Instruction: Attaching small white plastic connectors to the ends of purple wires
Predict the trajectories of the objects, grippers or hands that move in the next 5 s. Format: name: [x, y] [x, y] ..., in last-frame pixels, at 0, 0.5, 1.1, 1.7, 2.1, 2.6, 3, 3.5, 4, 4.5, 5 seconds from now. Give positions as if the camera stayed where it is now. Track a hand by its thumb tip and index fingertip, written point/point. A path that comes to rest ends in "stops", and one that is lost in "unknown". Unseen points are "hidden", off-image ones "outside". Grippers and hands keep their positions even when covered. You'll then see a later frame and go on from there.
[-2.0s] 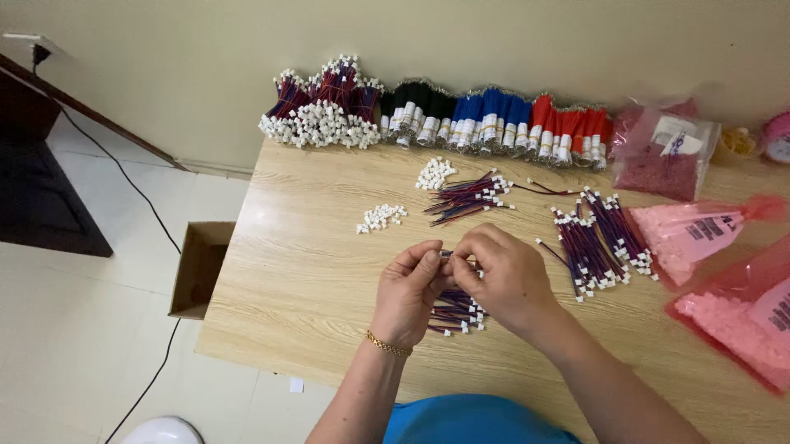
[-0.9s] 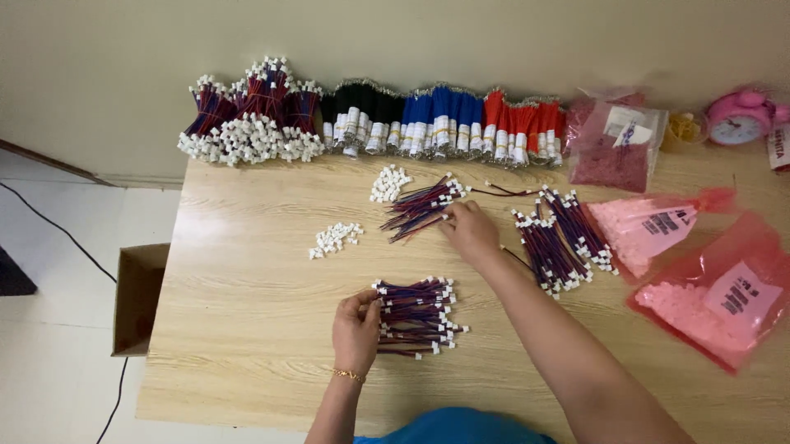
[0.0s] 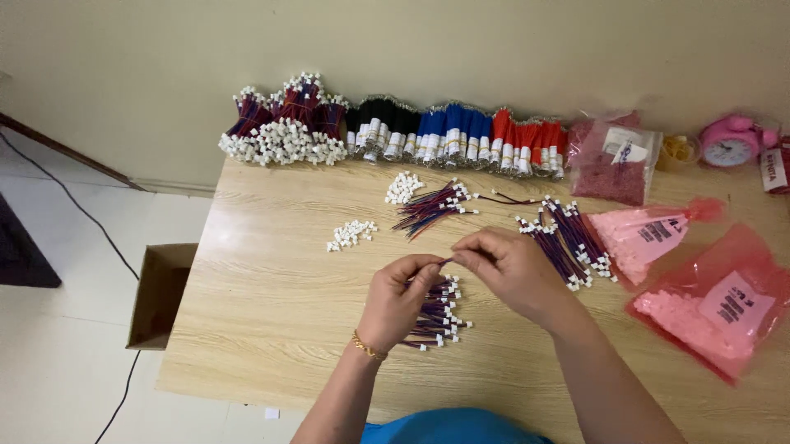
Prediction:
purple wire with white connector: [446, 260] [434, 266] [422, 271] [421, 276] [425, 261] [422, 244] [421, 250] [427, 269] [426, 277] [422, 270] [416, 261]
small white plastic connector: hidden hidden hidden hidden hidden hidden [409, 252] [411, 266] [414, 273] [414, 269] [404, 261]
left hand: [438, 268]/[448, 265] [407, 276]/[410, 277] [408, 273]/[414, 269] [407, 276]/[411, 276] [372, 252]/[368, 245] [374, 237]/[371, 233] [404, 251]/[402, 246] [406, 270]/[405, 260] [409, 277]/[410, 268] [410, 273]/[411, 265] [397, 261]/[401, 252]
right hand: [459, 254]/[452, 254] [464, 253]/[465, 242] [431, 278]/[428, 278] [426, 274]/[422, 271] [423, 263]/[426, 264] [418, 251]/[422, 255] [420, 253]/[425, 255] [428, 273]/[433, 276] [428, 281]/[434, 283] [421, 271]/[425, 276] [413, 276]/[416, 277]

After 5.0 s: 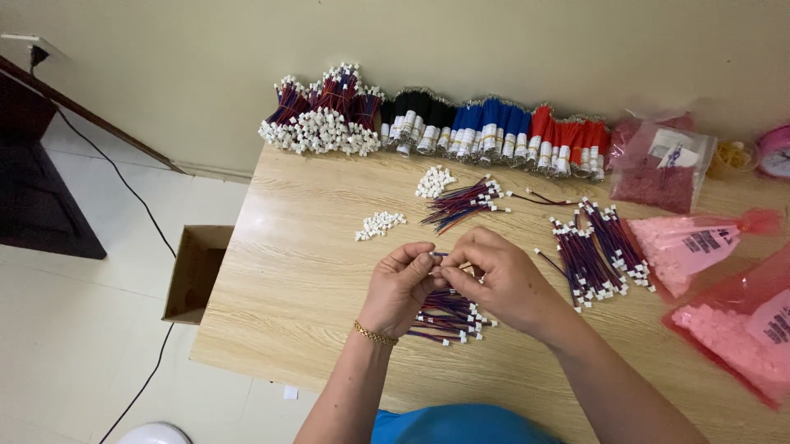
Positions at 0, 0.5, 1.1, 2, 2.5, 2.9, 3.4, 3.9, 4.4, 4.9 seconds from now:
purple wire with white connector: hidden hidden [457, 220] [460, 216] [469, 239] [467, 260] [472, 259] [462, 265] [454, 260] [453, 261]
left hand: [429, 256]/[433, 247] [432, 260]/[436, 252] [436, 265]/[438, 258] [415, 267]/[411, 256] [481, 246]/[488, 238] [468, 263]/[474, 257] [445, 268]/[450, 272] [438, 267]/[440, 273] [429, 256]/[438, 259] [438, 260]/[441, 263]
right hand: [446, 271]/[450, 273] [452, 262]/[462, 266] [444, 261]/[456, 265] [483, 214]/[488, 206] [484, 242]/[487, 238] [479, 264]/[474, 253] [503, 256]/[497, 244] [458, 266]/[457, 256] [462, 270]/[463, 272] [462, 268]/[462, 271]

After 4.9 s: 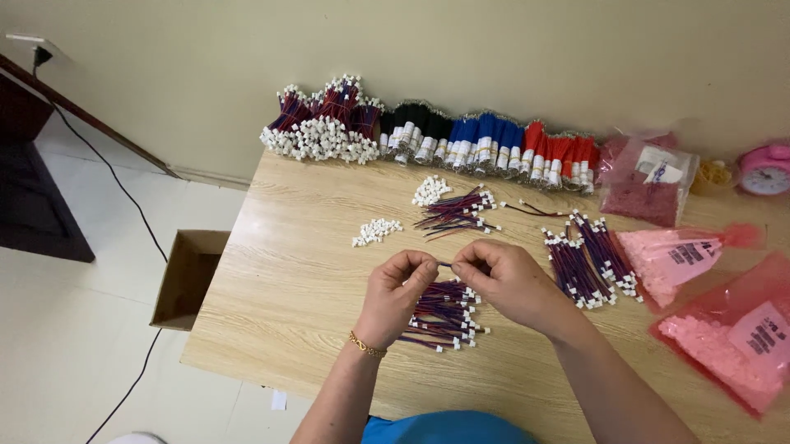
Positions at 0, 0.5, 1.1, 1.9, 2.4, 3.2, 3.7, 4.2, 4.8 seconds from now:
purple wire with white connector: [448, 264] [426, 274] [435, 256] [439, 273] [452, 287] stops
small white plastic connector: hidden hidden hidden [422, 265] [442, 282] stops
left hand: [434, 263]/[437, 267] [416, 278]/[417, 278] [382, 244]/[380, 243] [414, 264]/[421, 261] [434, 282]/[438, 280] [435, 282]/[439, 285] [427, 272]/[436, 271] stops
right hand: [458, 271]/[457, 274] [433, 277]/[434, 276] [433, 262]/[435, 265] [438, 275]/[443, 278] [452, 287]/[456, 290] [453, 291]/[454, 289] [459, 285]/[458, 286] stops

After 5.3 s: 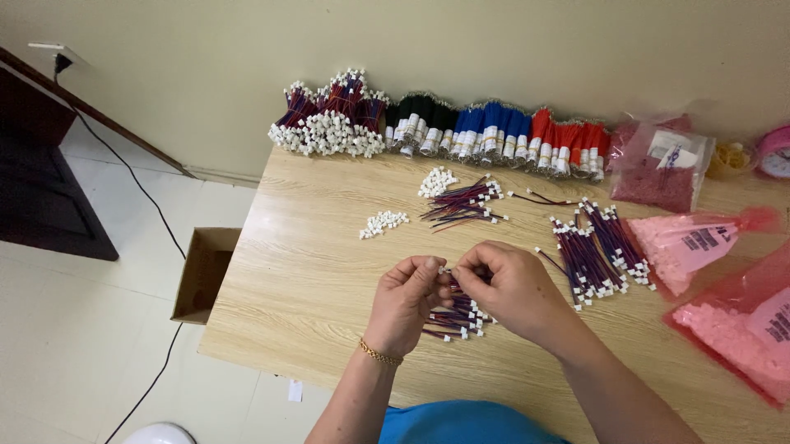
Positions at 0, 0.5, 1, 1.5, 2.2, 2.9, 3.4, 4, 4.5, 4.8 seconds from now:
purple wire with white connector: [458, 270] [455, 266] [448, 261] [451, 260] [447, 263] stops
purple wire with white connector: hidden hidden hidden hidden hidden [457, 221] [458, 223] [464, 237] [476, 257] [471, 249]
small white plastic connector: [443, 269] [447, 266] [437, 261] [441, 263] [442, 262] [416, 256] stops
left hand: [434, 260]/[443, 264] [441, 263]/[446, 269] [429, 250]/[436, 253] [430, 252]/[433, 248] [436, 256]/[436, 253] [414, 274]/[414, 273] [424, 272]/[427, 268] [462, 246]/[449, 216] [452, 268]/[456, 269] [428, 263]/[435, 265]
right hand: [458, 277]/[461, 278] [456, 271]/[460, 274] [452, 271]/[451, 274] [456, 266]/[463, 270] [447, 259]/[456, 266] [482, 221]/[481, 210] [482, 231]/[482, 228] [484, 238]/[481, 218] [500, 249]/[496, 231] [502, 249]/[505, 222]

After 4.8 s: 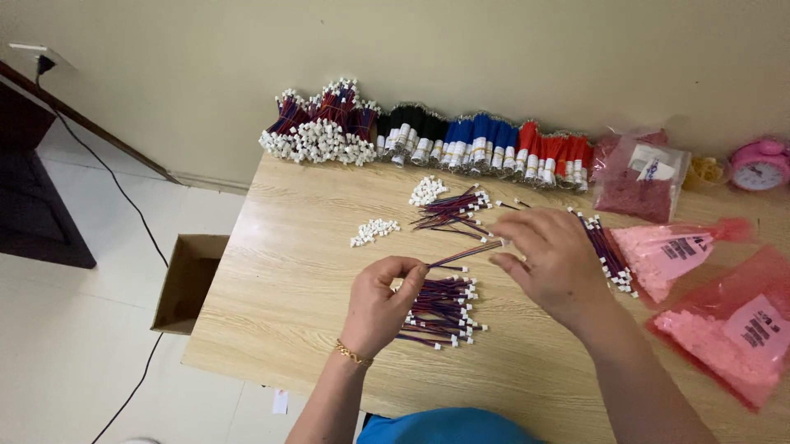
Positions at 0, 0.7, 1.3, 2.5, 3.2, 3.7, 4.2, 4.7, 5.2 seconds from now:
purple wire with white connector: [463, 254] [446, 259] [443, 260] [446, 244] [450, 266] stops
left hand: [420, 269]/[427, 270] [417, 261]/[424, 257] [426, 267]/[427, 267] [397, 232]/[394, 231] [436, 274]/[438, 266] [437, 278]/[441, 278] [438, 275]/[441, 275] [435, 271]/[436, 273] [430, 276]/[433, 265]
right hand: [493, 254]/[495, 228] [454, 268]/[458, 268] [455, 262]/[448, 260] [445, 251]/[447, 254] [450, 272]/[453, 274] [454, 281]/[458, 284] [452, 282]/[455, 282] [449, 279]/[450, 279] [456, 274]/[460, 277]

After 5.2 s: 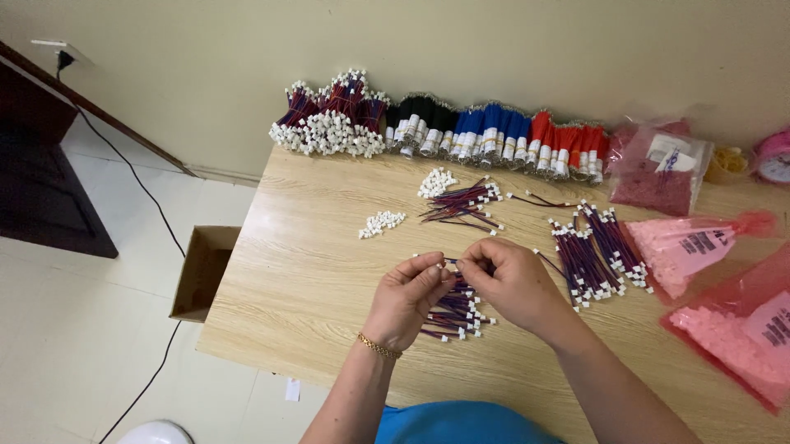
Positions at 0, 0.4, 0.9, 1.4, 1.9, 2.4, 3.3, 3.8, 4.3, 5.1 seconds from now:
left hand: [436, 269]/[440, 258] [434, 270]/[437, 258] [436, 272]/[441, 265] [437, 272]/[443, 264] [436, 269]/[445, 263] [440, 272]/[446, 264] [444, 275]/[449, 266] [438, 268]/[443, 262] [445, 270]/[449, 276] [430, 265]/[438, 263]

